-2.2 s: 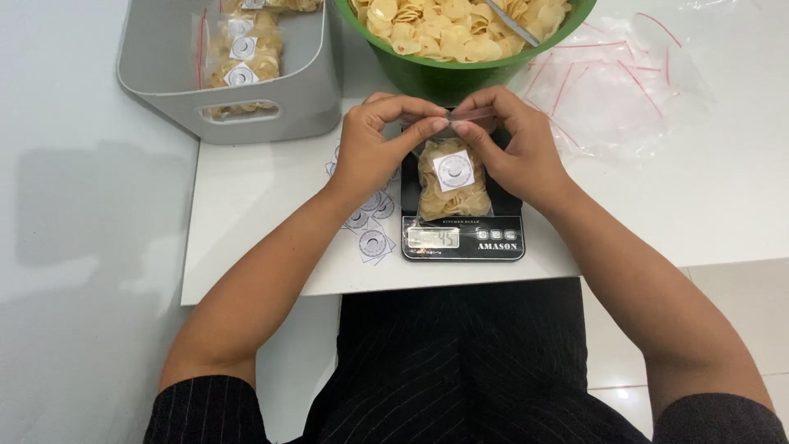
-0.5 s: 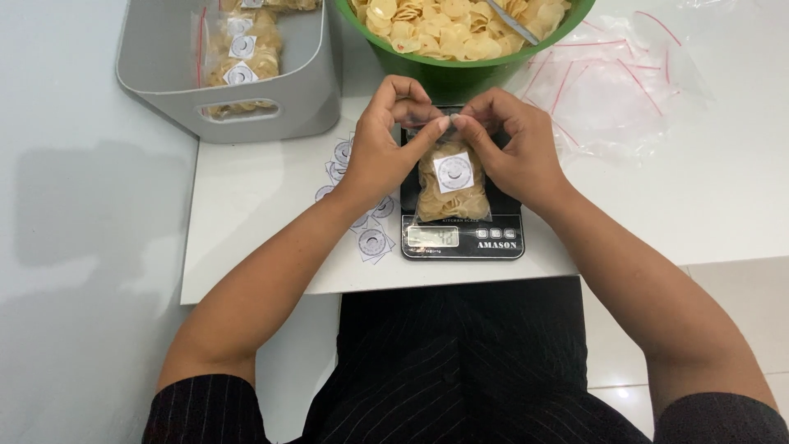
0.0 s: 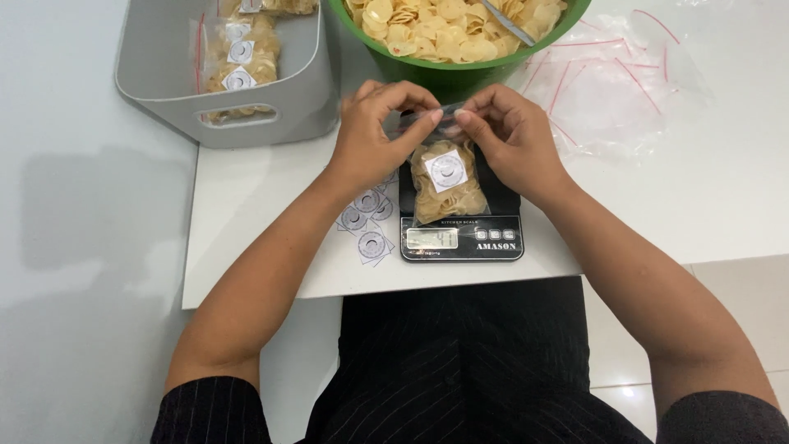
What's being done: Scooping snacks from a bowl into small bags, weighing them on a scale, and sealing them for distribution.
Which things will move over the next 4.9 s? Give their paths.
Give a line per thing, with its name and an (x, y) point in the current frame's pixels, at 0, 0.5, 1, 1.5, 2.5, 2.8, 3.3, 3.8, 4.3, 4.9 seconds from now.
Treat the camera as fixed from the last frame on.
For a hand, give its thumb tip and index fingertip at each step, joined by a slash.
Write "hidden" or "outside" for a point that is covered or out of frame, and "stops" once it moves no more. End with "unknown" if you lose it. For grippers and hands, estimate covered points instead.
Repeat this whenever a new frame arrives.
labeled zip bag of chips: (446, 174) (447, 174) (448, 173) (446, 177) (444, 177) (444, 178) (446, 172) (455, 160) (456, 162) (451, 164)
left hand: (437, 116)/(437, 116) (448, 114)/(441, 118) (432, 112)/(424, 120) (453, 121)/(441, 124) (456, 107)/(445, 109) (450, 104)/(443, 108) (451, 140)/(432, 98) (443, 146)/(439, 129) (439, 134)/(450, 123) (444, 139)/(450, 125)
right hand: (458, 116)/(463, 119) (470, 109)/(472, 116) (466, 110)/(466, 114) (454, 120)/(461, 122) (460, 120)/(461, 123) (457, 125)/(462, 112) (448, 136)/(465, 102) (464, 120)/(482, 90) (459, 136)/(474, 102) (471, 137)/(466, 109)

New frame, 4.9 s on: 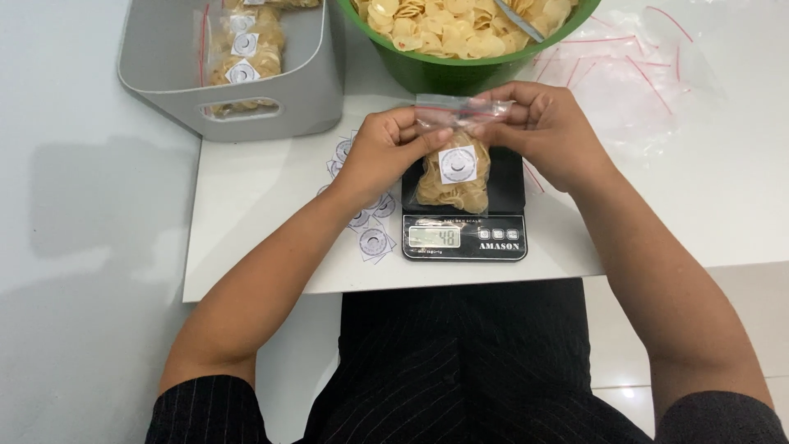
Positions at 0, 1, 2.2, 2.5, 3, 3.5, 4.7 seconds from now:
labeled zip bag of chips: (455, 162) (451, 159) (448, 176) (445, 170) (442, 180) stops
left hand: (449, 136)/(455, 122) (442, 116)/(448, 111) (451, 133)/(453, 126) (439, 117)/(448, 111) (464, 152)/(459, 129) (441, 121)/(443, 119) (434, 114)/(420, 119)
right hand: (476, 134)/(472, 106) (478, 132)/(477, 109) (470, 152)/(466, 138) (471, 145)/(469, 130) (462, 150)/(466, 144) (470, 137)/(464, 130) (471, 132)/(477, 132)

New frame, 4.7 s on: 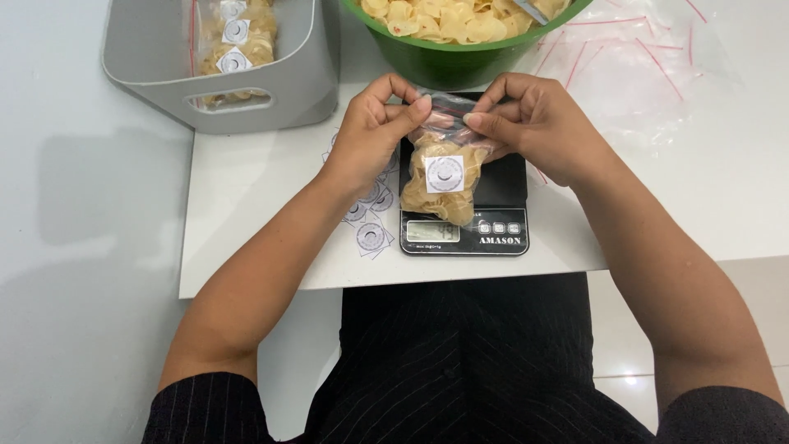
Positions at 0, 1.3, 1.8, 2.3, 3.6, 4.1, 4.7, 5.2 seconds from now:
labeled zip bag of chips: (444, 168) (446, 171) (447, 169) (446, 168) (443, 149) (436, 139) (433, 145) (423, 127)
left hand: (430, 102)/(416, 108) (445, 113)/(442, 120) (446, 109)/(447, 116) (444, 108)/(445, 115) (413, 87)/(402, 101) (436, 108)/(421, 71) (437, 111)/(414, 99) (384, 65)/(393, 92)
right hand: (469, 120)/(476, 121) (464, 118)/(465, 120) (456, 118)/(457, 120) (454, 115)/(455, 115) (487, 91)/(497, 101) (479, 94)/(485, 80) (442, 119)/(449, 113) (418, 172)/(439, 96)

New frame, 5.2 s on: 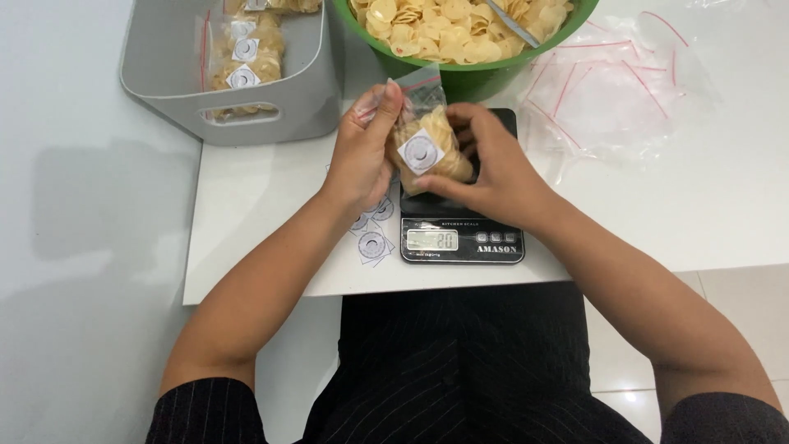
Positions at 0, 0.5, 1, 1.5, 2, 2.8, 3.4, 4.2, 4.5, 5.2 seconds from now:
labeled zip bag of chips: (427, 143) (452, 150) (459, 156) (460, 138) (467, 128) (467, 121) (470, 133) (462, 139) (447, 129) (444, 131)
left hand: (391, 86)/(398, 111) (436, 136)/(432, 103) (445, 168)/(421, 147) (446, 147)/(427, 153) (455, 162)/(434, 155) (448, 139)/(432, 84) (461, 159)/(456, 113) (467, 166)/(451, 87) (457, 150)/(446, 90) (452, 140)/(420, 65)
right hand: (421, 186)/(441, 115) (464, 161)/(453, 108) (475, 157)/(464, 117) (474, 165)/(477, 82) (478, 153)/(487, 82) (499, 109)/(497, 82) (513, 140)/(516, 64) (485, 144)/(494, 71) (499, 128)/(477, 66) (456, 141)/(459, 96)

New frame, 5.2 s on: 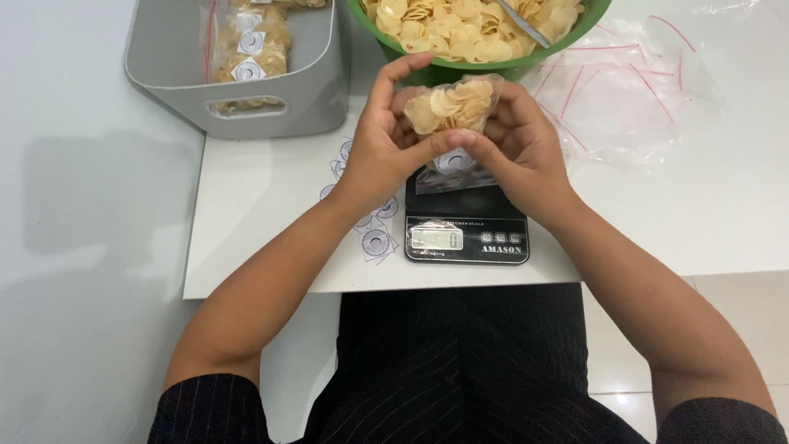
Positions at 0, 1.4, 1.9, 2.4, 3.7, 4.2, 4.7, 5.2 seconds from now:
labeled zip bag of chips: (452, 127) (472, 138) (471, 145) (451, 124) (470, 116) (468, 128) (457, 146) (456, 154)
left hand: (461, 136)/(430, 60) (477, 162)/(474, 117) (472, 145)/(476, 132) (452, 105)/(442, 122) (447, 122)/(452, 101) (432, 110)/(449, 98) (438, 113)/(435, 120) (439, 117)/(425, 130)
right hand: (465, 137)/(468, 92) (477, 131)/(480, 102) (486, 114)/(487, 88) (460, 130)/(469, 89) (484, 128)/(491, 67) (474, 163)/(480, 60) (467, 152)/(463, 90) (479, 127)/(458, 105)

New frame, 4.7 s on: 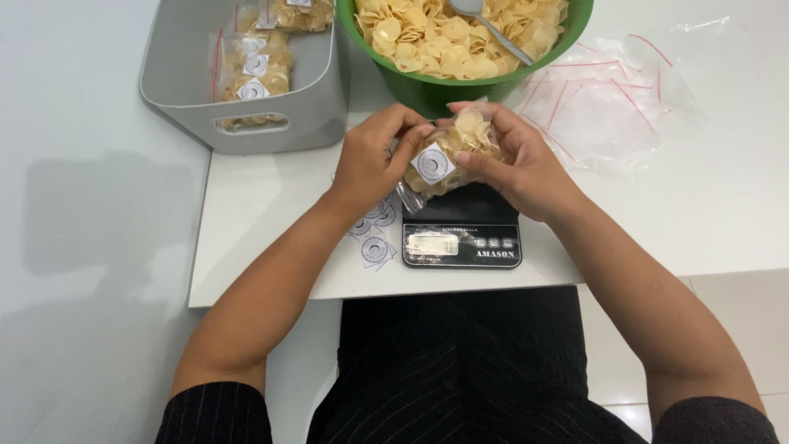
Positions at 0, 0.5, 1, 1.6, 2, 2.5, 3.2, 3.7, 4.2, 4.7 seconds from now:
labeled zip bag of chips: (449, 155) (449, 163) (462, 166) (464, 154) (473, 140) (453, 135) (452, 133) (465, 147) (459, 132) (456, 139)
left hand: (430, 126)/(428, 132) (431, 129)/(419, 142) (438, 134)/(426, 137) (427, 123)/(413, 138) (437, 155)/(435, 108) (449, 145)/(442, 116) (437, 125)/(436, 106) (440, 135)/(448, 114) (451, 162)/(454, 132) (458, 171)/(455, 134)
right hand: (458, 161)/(453, 105) (468, 138)/(450, 118) (490, 112)/(468, 117) (506, 102)/(475, 103) (538, 91)/(499, 92) (485, 115)/(475, 112) (491, 117)/(487, 121) (507, 113)/(501, 120) (457, 147)/(472, 113) (454, 145)/(473, 121)

